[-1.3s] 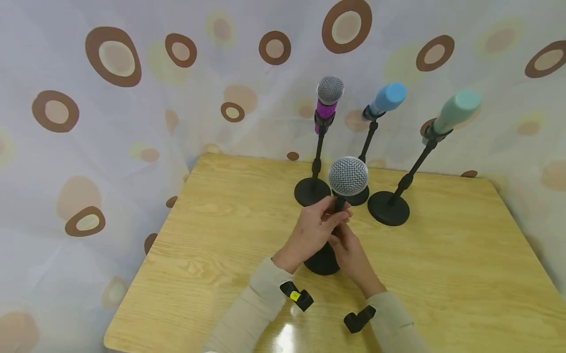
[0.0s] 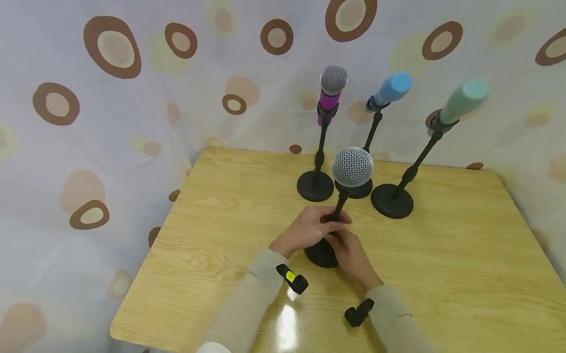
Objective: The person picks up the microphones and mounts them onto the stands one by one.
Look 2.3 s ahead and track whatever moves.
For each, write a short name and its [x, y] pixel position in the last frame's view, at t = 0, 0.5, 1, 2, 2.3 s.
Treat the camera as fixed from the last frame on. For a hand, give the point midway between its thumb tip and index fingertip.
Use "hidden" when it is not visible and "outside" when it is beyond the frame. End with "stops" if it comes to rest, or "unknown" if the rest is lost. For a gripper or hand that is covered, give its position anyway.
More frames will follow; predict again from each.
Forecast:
right hand: [330, 228] [330, 228] [330, 232] [333, 232] [336, 239]

